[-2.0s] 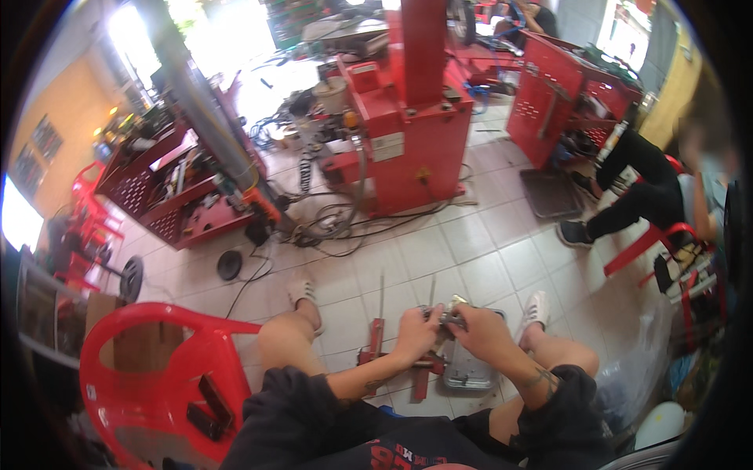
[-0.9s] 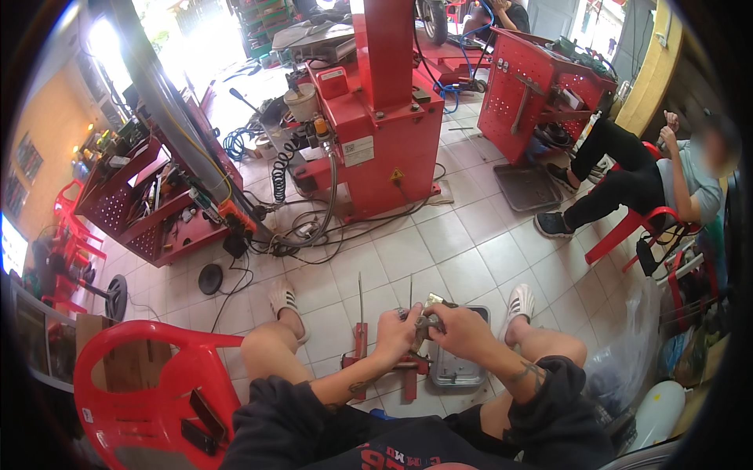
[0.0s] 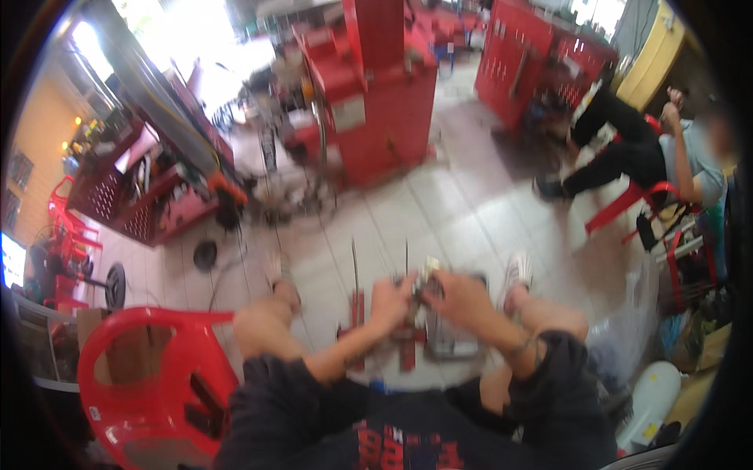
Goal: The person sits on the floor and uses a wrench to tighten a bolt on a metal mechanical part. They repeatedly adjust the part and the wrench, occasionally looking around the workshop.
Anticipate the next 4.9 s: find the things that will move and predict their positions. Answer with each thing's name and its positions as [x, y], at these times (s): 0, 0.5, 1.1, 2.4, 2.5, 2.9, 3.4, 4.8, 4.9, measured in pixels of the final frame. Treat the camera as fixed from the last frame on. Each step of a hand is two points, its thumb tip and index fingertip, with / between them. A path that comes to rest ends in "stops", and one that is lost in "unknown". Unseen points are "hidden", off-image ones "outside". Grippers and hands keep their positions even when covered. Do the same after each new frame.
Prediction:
silver combination wrench: [429, 288] [430, 285] [430, 288] [443, 275] [442, 276] [477, 250] [482, 315] [479, 259] [462, 263]
worn metal bracket assembly: [421, 284] [415, 289] [423, 294] [421, 285] [422, 293] [410, 280] [404, 281] [418, 281] [418, 281]
small silver hex bolt: hidden hidden hidden hidden hidden hidden hidden [450, 282] [428, 286]
left hand: [416, 270]/[411, 291] [410, 270]/[414, 288] [418, 273]/[419, 289] [417, 268]/[418, 284] [421, 271]/[420, 288] [406, 262]/[408, 277] [393, 257]/[395, 275] [406, 259]/[410, 278] [407, 258]/[413, 277]
right hand: [424, 293]/[434, 281] [427, 293]/[428, 282] [429, 292]/[434, 286] [429, 284]/[434, 272] [432, 284]/[435, 274] [463, 261]/[469, 263] [474, 319]/[483, 318] [452, 290]/[445, 276] [438, 289]/[432, 277]

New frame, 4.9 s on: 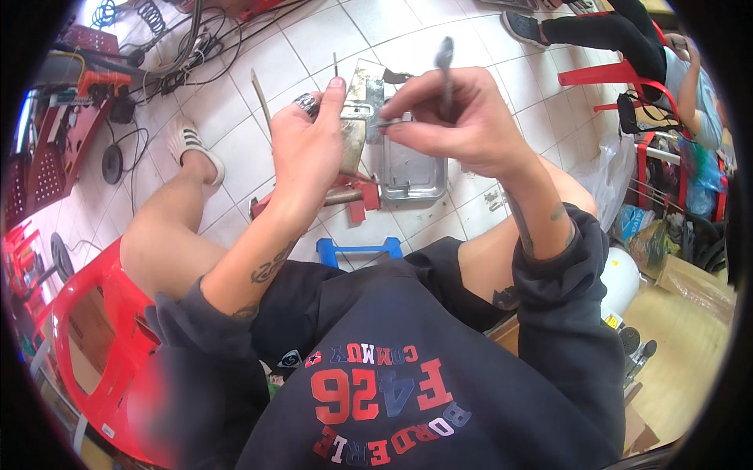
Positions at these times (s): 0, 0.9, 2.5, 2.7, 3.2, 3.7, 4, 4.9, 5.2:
silver combination wrench: [447, 85] [387, 102] [382, 93] [377, 94] [387, 100] [392, 115] [391, 113] [393, 102] [389, 109]
worn metal bracket assembly: [360, 115] [354, 132] [359, 138] [358, 139] [361, 141] stops
small silver hex bolt: [382, 125] [350, 112] [348, 122] [346, 124] hidden hidden hidden [354, 131] hidden
left hand: [339, 78]/[351, 108] [340, 86]/[350, 115] [338, 101]/[357, 119] [335, 103]/[356, 115] [341, 99]/[357, 117] [348, 103]/[361, 119] [355, 104]/[364, 116] [348, 95]/[364, 119] [348, 99]/[362, 118]
right hand: [401, 129]/[389, 108] [364, 117]/[369, 103] [359, 128]/[369, 103] [358, 134]/[367, 100] [370, 126]/[375, 98] [390, 131]/[390, 117] [382, 129]/[381, 109] stops

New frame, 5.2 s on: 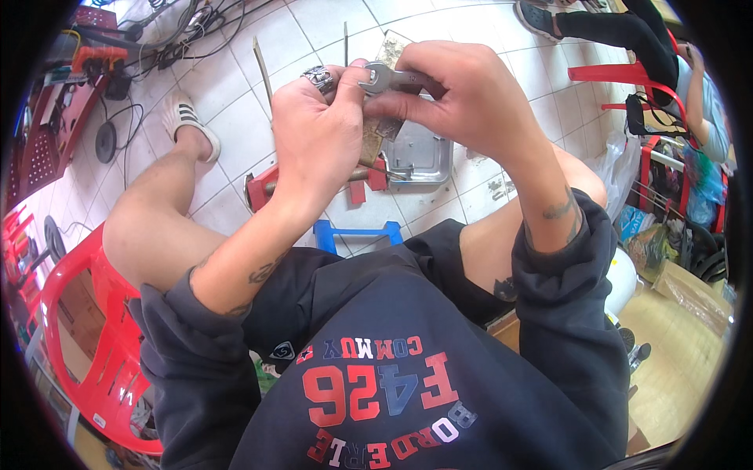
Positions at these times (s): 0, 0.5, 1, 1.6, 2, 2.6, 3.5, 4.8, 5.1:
silver combination wrench: [406, 80] [413, 95] [417, 95] [414, 95] [417, 97] [405, 97] [399, 88] [401, 97] [393, 93]
worn metal bracket assembly: [376, 108] [376, 110] [376, 111] [374, 113] [376, 110] [390, 94] [370, 92] stops
right hand: [391, 98]/[398, 74] [390, 113]/[387, 80] [401, 105]/[395, 81] [397, 103]/[388, 76] [398, 106]/[392, 78] [405, 110]/[390, 75] [387, 103]/[382, 70] [394, 112]/[393, 81] [393, 111]/[393, 85]

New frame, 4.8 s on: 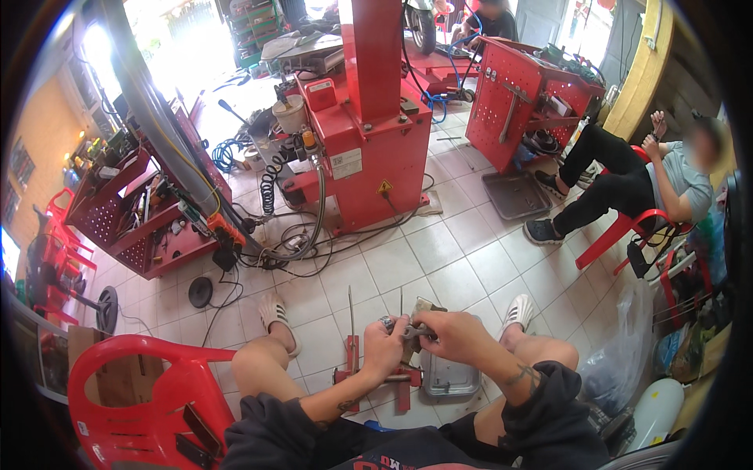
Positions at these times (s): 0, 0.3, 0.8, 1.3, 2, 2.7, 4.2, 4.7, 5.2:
right hand: [420, 339]/[420, 325] [421, 339]/[421, 327] [419, 340]/[418, 326] [419, 336]/[415, 325] [419, 336]/[417, 325] [421, 335]/[420, 324] [415, 331]/[415, 320] [416, 331]/[414, 320] [414, 320]/[421, 310]

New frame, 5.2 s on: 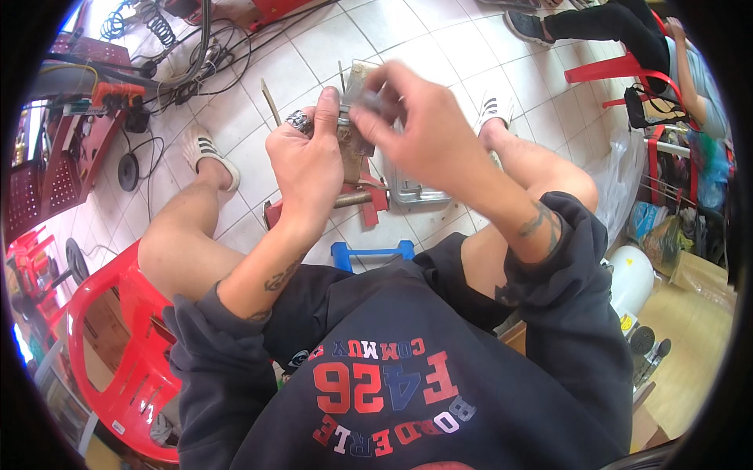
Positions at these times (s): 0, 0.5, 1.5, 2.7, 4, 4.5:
silver combination wrench: [381, 106] [382, 94] [385, 80] [377, 90] [400, 57] [391, 82]
left hand: [327, 90]/[346, 121] [322, 90]/[335, 103] [316, 92]/[335, 114] [312, 97]/[333, 116] [308, 94]/[331, 112] [321, 97]/[342, 112]
right hand: [364, 108]/[376, 90] [352, 117]/[351, 116] [368, 117]/[343, 101] [350, 115]/[331, 86] [389, 73]/[377, 78] [372, 98]/[368, 105]

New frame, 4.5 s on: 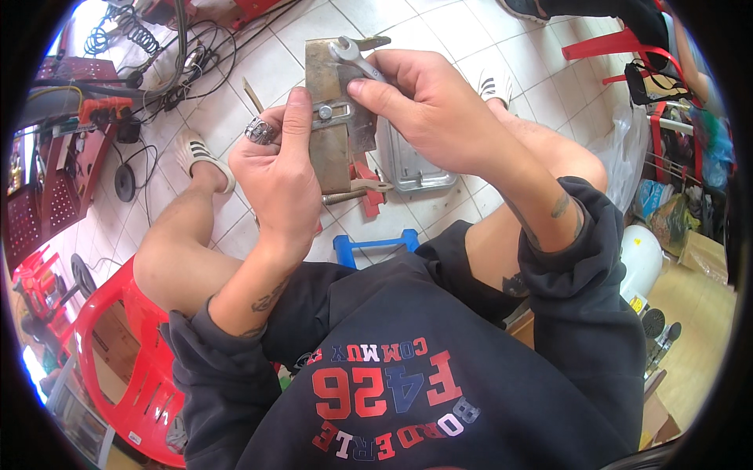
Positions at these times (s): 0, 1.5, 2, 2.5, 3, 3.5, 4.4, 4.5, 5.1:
silver combination wrench: [368, 68] [378, 86] [435, 82] [389, 62] [396, 82] [395, 83] [362, 109] [362, 111] [365, 141]
worn metal bracket assembly: [334, 115] [322, 112] [325, 117] [327, 120] [355, 143] [353, 141] [302, 120] [305, 120] [310, 124]
small silver hex bolt: [325, 112] [313, 108] [318, 110] [320, 114] [347, 138] [344, 134] [293, 112] [294, 113] [297, 120]
left hand: [292, 93]/[319, 106] [279, 87]/[309, 105] [291, 92]/[311, 103] [287, 92]/[309, 108] [332, 105]/[343, 135] [328, 106]/[339, 129] [269, 96]/[286, 103] [270, 95]/[287, 104] [275, 95]/[291, 111]
right hand: [348, 87]/[346, 95] [386, 92]/[371, 90] outside/[432, 17] [434, 4]/[406, 31] [412, 27]/[406, 36] [410, 42]/[410, 46] [397, 99]/[432, 114] [397, 104]/[432, 117] [391, 161]/[416, 195]

